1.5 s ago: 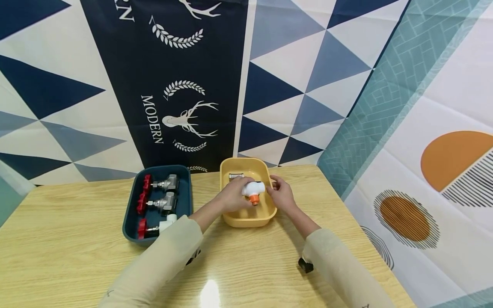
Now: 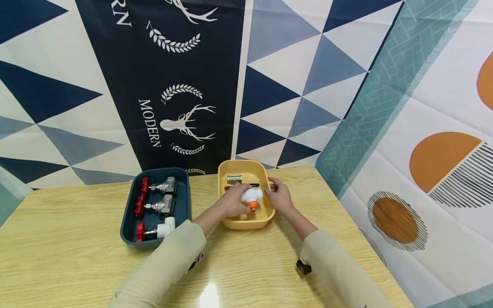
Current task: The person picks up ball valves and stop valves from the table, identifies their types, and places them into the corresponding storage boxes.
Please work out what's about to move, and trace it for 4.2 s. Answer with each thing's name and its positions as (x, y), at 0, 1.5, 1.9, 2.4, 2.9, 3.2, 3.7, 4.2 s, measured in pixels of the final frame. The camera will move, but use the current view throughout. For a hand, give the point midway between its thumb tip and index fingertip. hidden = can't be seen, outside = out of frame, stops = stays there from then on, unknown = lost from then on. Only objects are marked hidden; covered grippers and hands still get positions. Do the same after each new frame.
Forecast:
white plastic ball valve with orange handle: (252, 198) (252, 202) (253, 203) (254, 204) stops

